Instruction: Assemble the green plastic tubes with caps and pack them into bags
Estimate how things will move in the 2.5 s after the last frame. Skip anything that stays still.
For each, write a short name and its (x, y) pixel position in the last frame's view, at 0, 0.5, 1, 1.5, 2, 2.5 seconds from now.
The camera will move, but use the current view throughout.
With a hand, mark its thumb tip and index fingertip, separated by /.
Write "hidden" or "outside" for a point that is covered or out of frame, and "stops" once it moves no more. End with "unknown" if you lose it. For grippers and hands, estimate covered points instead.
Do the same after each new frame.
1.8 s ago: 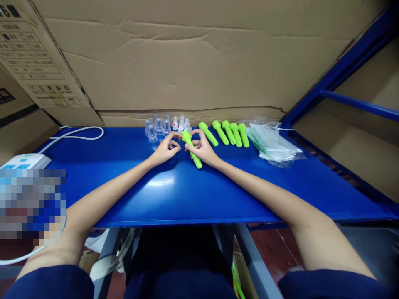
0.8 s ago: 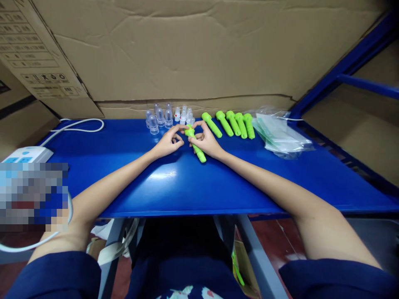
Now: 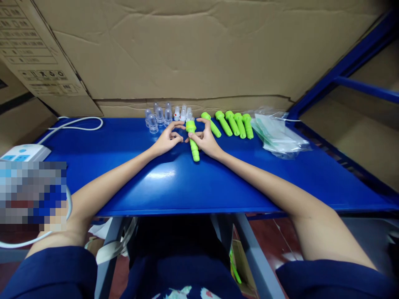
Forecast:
green plastic tube: (193, 141) (191, 141) (188, 134) stops
left hand: (182, 140)/(186, 125) (184, 126)/(183, 134) (175, 124)/(178, 124) (177, 132)/(181, 121) (179, 136)/(181, 124) (179, 136)/(181, 123)
right hand: (186, 134)/(194, 123) (183, 140)/(186, 130) (188, 132)/(186, 137) (186, 134)/(188, 133) stops

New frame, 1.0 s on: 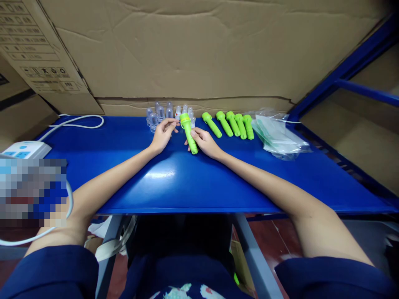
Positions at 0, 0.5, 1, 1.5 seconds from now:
left hand: (177, 123)/(179, 123) (178, 131)/(183, 121) (180, 135)/(182, 123) (180, 136)/(182, 123)

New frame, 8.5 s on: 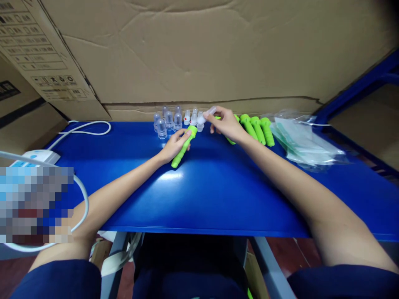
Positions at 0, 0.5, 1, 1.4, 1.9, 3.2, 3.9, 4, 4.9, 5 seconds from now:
green plastic tube: (185, 147) (190, 149) (189, 150) (188, 145) (204, 148) (217, 137) (224, 138) stops
green plastic tube: (227, 132) (227, 132) (227, 132) (227, 132) (227, 132) (227, 132) (231, 129) (233, 129) (202, 142) (201, 142)
translucent white plastic insert: (207, 115) (199, 127) (199, 125) (193, 123) (199, 122) (208, 120) stops
left hand: (193, 129)/(192, 137) (197, 131)/(195, 140) (196, 132)/(195, 124) (189, 127)/(190, 120) (192, 130)/(196, 123) (192, 129)/(197, 127) (191, 129)/(196, 131) (191, 129)/(196, 131) (193, 125)/(190, 135) (193, 126)/(189, 135)
right hand: (199, 114)/(205, 118) (195, 122)/(195, 123) (200, 117)/(191, 116) (186, 140)/(184, 117) (194, 136)/(192, 126) (209, 126)/(205, 119) (220, 126)/(222, 117) (221, 128)/(223, 117) (194, 128)/(190, 122) (201, 125)/(197, 117)

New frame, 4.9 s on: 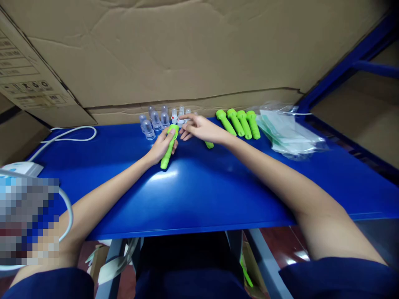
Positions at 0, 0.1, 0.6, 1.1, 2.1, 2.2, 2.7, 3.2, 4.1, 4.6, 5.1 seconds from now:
green plastic tube: (170, 147) (170, 147) (169, 148) (169, 149) (171, 151) (171, 152) (171, 153) (170, 155) (168, 155) (174, 157) (172, 163)
translucent white plastic insert: (187, 120) (187, 120) (190, 125) (189, 131) (193, 112) (186, 122) (185, 125) (183, 127) (180, 123) (182, 124) (186, 128)
left hand: (179, 125)/(178, 134) (179, 125)/(177, 135) (174, 124)/(178, 136) (170, 123)/(180, 137) (174, 122)/(184, 135) (176, 124)/(185, 137) (177, 125)/(186, 137) (177, 129)/(183, 141) (173, 123)/(182, 132) (178, 127)/(181, 142) (185, 134)/(186, 134)
right hand: (181, 127)/(176, 121) (188, 124)/(184, 115) (190, 123)/(187, 119) (186, 131)/(185, 129) (190, 101)/(193, 103) (183, 109)/(188, 112) (183, 118)/(186, 121) (178, 118)/(179, 123) (173, 146)/(172, 114) (176, 134)/(172, 117) (177, 119)/(185, 124)

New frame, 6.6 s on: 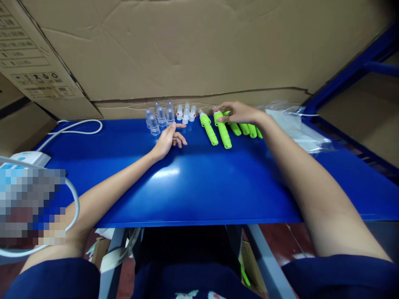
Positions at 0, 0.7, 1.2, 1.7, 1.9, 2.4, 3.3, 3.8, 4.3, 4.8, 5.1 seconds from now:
green plastic tube: (223, 130) (208, 132) stops
green plastic tube: (234, 125) (234, 125) (231, 121) (194, 126) (183, 128) (171, 133) (160, 135) (162, 136) (170, 135) (169, 136) (171, 138)
translucent white plastic insert: (186, 119) (186, 119) (186, 119) (186, 119) (186, 119) (186, 119) (187, 121) (188, 126) (189, 128) (203, 103) (201, 103)
left hand: (176, 118)/(186, 127) (177, 117)/(187, 130) (178, 116)/(187, 130) (179, 122)/(186, 125) (181, 123)/(188, 129) (186, 130)/(187, 126) (187, 129)/(189, 126) (185, 125)/(188, 127) (184, 122)/(187, 126) (182, 124)/(186, 127) (188, 126)/(188, 131)
right hand: (215, 121)/(212, 113) (225, 109)/(223, 104) (225, 117)/(228, 108) (189, 117)/(194, 106) (183, 119)/(187, 107) (197, 119)/(191, 108) (185, 123)/(184, 121) (184, 133)/(185, 129) (186, 136)/(183, 127) (192, 99)/(199, 91) (188, 96)/(197, 91)

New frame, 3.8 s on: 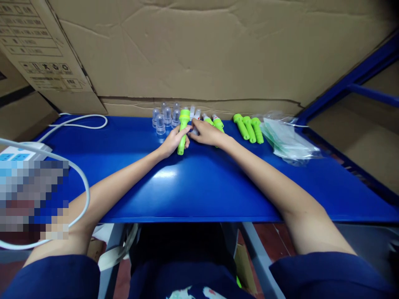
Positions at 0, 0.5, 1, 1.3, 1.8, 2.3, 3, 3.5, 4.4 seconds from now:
green plastic tube: (183, 132) (184, 132) (185, 133) (188, 135) (189, 136) (190, 138) (188, 137) (187, 135) (243, 129)
translucent white plastic insert: (193, 127) (194, 130) (210, 106) (209, 106) (204, 112) (204, 116) (198, 111) (198, 107) (228, 110)
left hand: (191, 126)/(193, 128) (191, 123)/(192, 127) (189, 125)/(192, 128) (195, 127)/(194, 132) (198, 129)/(194, 135) (199, 131)/(196, 137) (195, 126)/(192, 134) (191, 122)/(194, 135) (186, 118)/(196, 135)
right hand: (189, 134)/(190, 130) (190, 137)/(187, 128) (200, 102)/(205, 95) (197, 99)/(204, 95) (194, 107)/(200, 108) (191, 112)/(198, 115) (188, 108)/(190, 117) (188, 104)/(189, 120) (228, 108)/(228, 122)

